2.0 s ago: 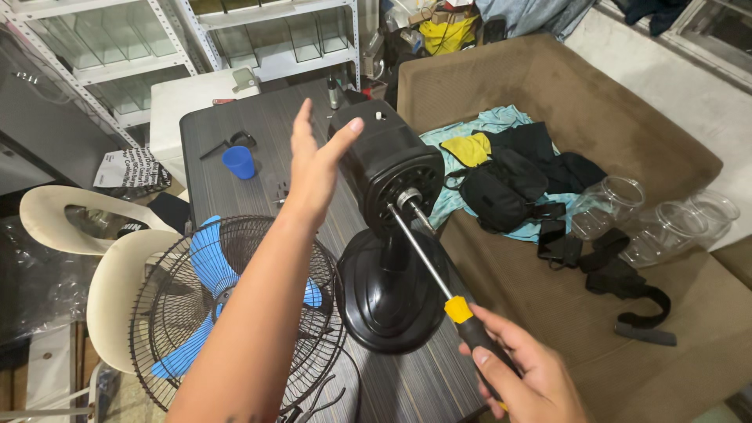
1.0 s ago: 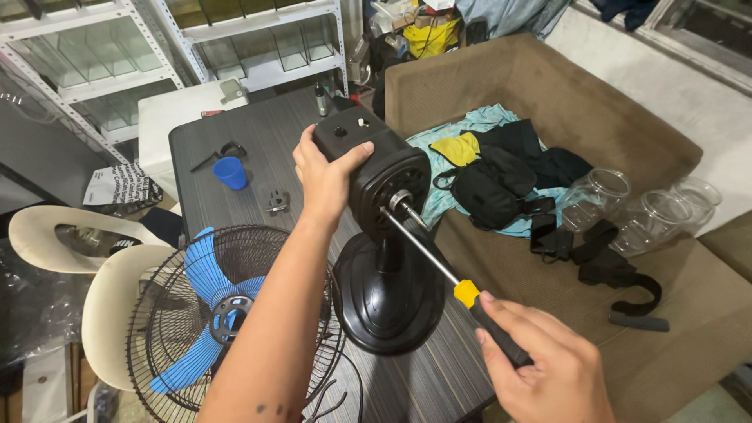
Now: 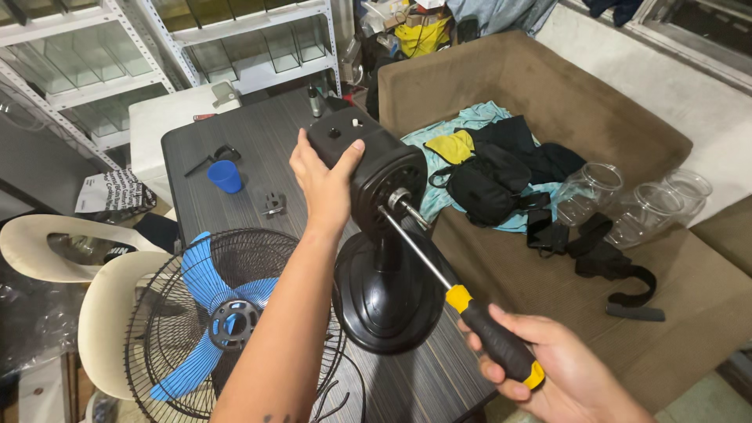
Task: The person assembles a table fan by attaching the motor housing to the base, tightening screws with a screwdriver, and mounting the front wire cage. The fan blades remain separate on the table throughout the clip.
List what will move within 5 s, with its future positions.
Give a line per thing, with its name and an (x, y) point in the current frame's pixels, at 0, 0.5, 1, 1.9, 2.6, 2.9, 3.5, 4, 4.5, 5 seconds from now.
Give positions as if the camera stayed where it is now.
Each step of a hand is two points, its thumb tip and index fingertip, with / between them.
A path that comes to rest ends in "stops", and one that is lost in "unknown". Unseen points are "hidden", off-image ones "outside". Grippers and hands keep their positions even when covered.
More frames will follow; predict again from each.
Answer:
yellow and black screwdriver: (458, 298) (450, 295) (443, 296) (445, 294) (444, 294) (449, 290) (449, 289) (451, 285) (446, 292) (444, 288)
left hand: (359, 145)/(300, 132) (390, 241)/(400, 240) (404, 229)/(411, 246) (404, 239)/(415, 235) (410, 240)/(420, 242) (415, 235)/(419, 244) stops
right hand: (503, 304)/(478, 325) (484, 311)/(455, 339) (471, 370)/(495, 311) (474, 344)/(481, 318) (470, 351)/(471, 316) (471, 339)/(482, 302) (468, 340)/(483, 300) (470, 341)/(485, 301) (469, 314)/(471, 315) (489, 314)/(456, 337)

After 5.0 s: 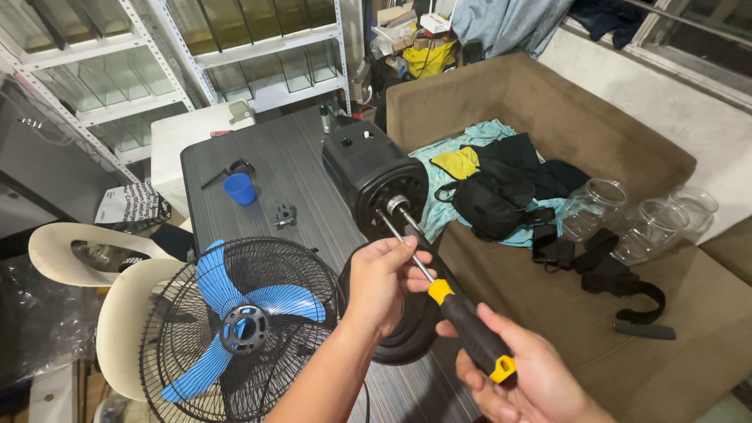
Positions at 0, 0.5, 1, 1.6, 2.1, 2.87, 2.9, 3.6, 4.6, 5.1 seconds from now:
left hand: (409, 239)/(417, 249) (410, 237)/(416, 253) (410, 235)/(417, 254) (359, 174)/(374, 165) (363, 175)/(377, 167) stops
right hand: (483, 316)/(453, 339) (467, 329)/(459, 316) (459, 342)/(470, 298) (462, 332)/(459, 308) (489, 311)/(460, 339) (476, 322)/(457, 319) (472, 327)/(457, 316) (480, 320)/(463, 323) (482, 307)/(445, 307) (450, 338)/(451, 297)

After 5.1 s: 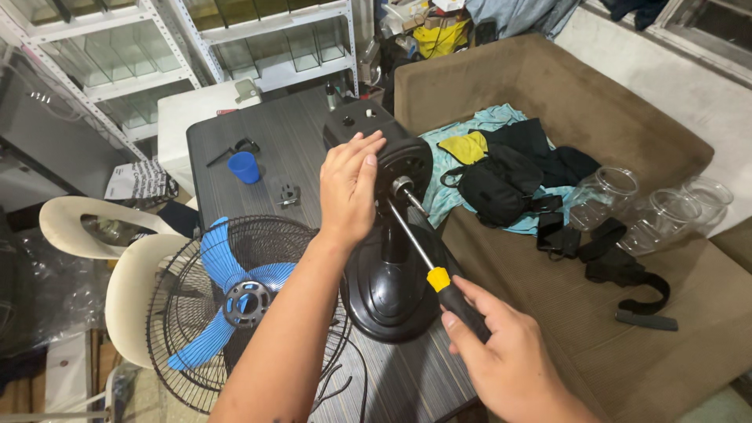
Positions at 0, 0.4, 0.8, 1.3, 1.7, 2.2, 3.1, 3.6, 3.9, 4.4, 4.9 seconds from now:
yellow and black screwdriver: (438, 278) (446, 277) (401, 331) (359, 410) (351, 415) (358, 397) (483, 314) (510, 319) (511, 318) (511, 315) (489, 310)
small metal screw: hidden hidden hidden hidden hidden hidden (390, 235) (414, 241) (414, 244) (413, 243) (416, 219)
left hand: (372, 157)/(382, 143) (371, 161)/(378, 139) (279, 276)/(267, 262) outside outside outside (378, 232)/(390, 229) (403, 240)/(414, 235) (401, 242)/(413, 239) (402, 240)/(414, 238) (417, 228)/(428, 227)
right hand: (449, 319)/(453, 279) (486, 306)/(454, 291) (429, 355)/(411, 326) outside/(365, 403) outside/(357, 408) (381, 412)/(365, 391) (502, 338)/(496, 308) (516, 342)/(526, 316) (515, 340)/(526, 319) (520, 336)/(524, 317) (507, 346)/(498, 311)

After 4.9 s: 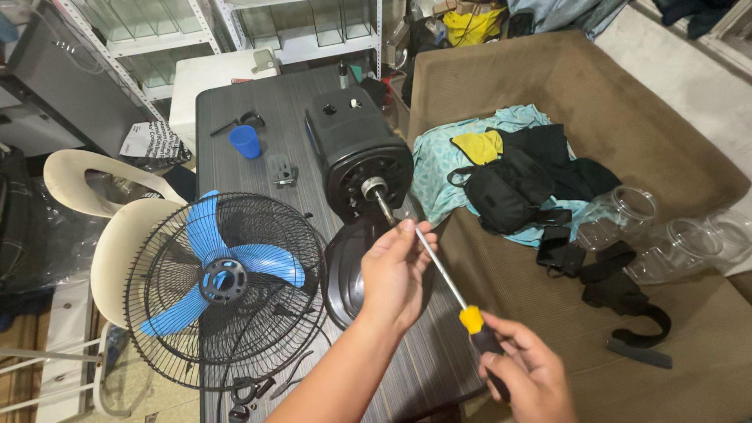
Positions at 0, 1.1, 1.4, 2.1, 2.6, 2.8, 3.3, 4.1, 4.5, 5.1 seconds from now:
yellow and black screwdriver: (471, 318) (456, 278) (457, 274) (453, 268) (450, 267) (445, 268) (454, 269) (457, 266) stops
small metal screw: (408, 215) (406, 181) (408, 180) (400, 176) stops
left hand: (408, 225)/(420, 225) (407, 213)/(416, 214) (407, 211)/(417, 209) (419, 218)/(427, 214) (417, 221)/(427, 214) (418, 220)/(424, 219) (423, 228)/(432, 221) (429, 226)/(438, 223) (431, 224)/(440, 225) (435, 220)/(438, 225)
right hand: (485, 357)/(483, 319) (469, 324)/(476, 283) (469, 317)/(482, 275) (468, 295)/(461, 268) (475, 311)/(480, 282) (465, 312)/(471, 276) (481, 307)/(483, 282) (476, 316)/(490, 282) (474, 320)/(497, 288) (475, 312)/(496, 281)

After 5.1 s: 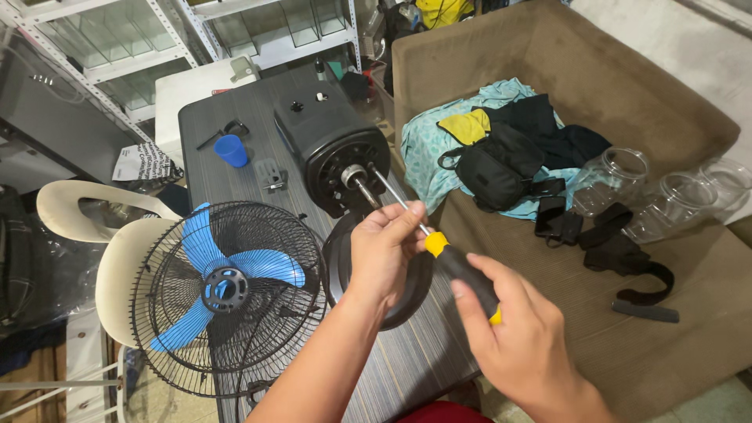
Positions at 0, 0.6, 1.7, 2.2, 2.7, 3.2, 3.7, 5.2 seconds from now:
right hand: (457, 288)/(474, 256) (460, 295)/(478, 263) (453, 295)/(472, 258) (448, 297)/(471, 258) (446, 306)/(469, 257) (454, 283)/(458, 267) (461, 282)/(468, 254) (445, 300)/(464, 258)

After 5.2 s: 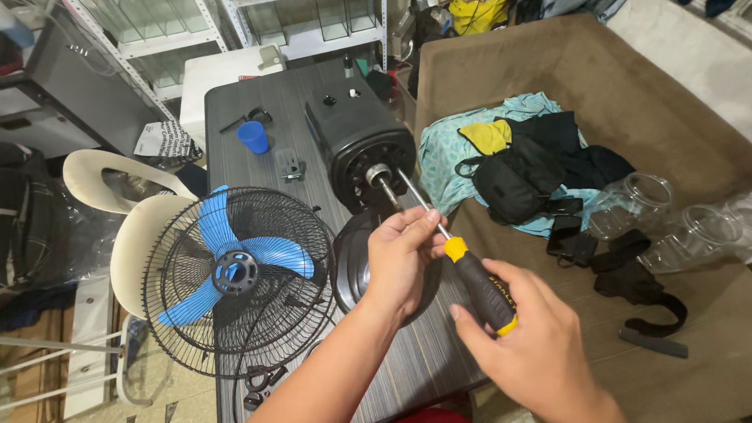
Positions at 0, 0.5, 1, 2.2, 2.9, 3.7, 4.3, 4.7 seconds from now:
yellow and black screwdriver: (456, 249) (459, 251) (480, 272) (315, 379) (311, 367) stops
black wire fan cage with ring hub: (235, 273) (235, 273) (235, 273) (235, 273) (235, 273) (239, 270) (179, 263) (81, 287)
left hand: (432, 215)/(433, 211) (434, 213)/(437, 211) (447, 232)/(451, 229) (290, 393)/(285, 399) (279, 401)/(263, 408) (162, 316)/(153, 332) (65, 334)/(83, 324) outside
right hand: (465, 304)/(489, 264) (493, 277)/(473, 261) (498, 330)/(503, 282) (340, 379)/(333, 367) (336, 355)/(334, 338) (332, 236)/(339, 231) (295, 207)/(299, 204) (246, 152)/(229, 171)

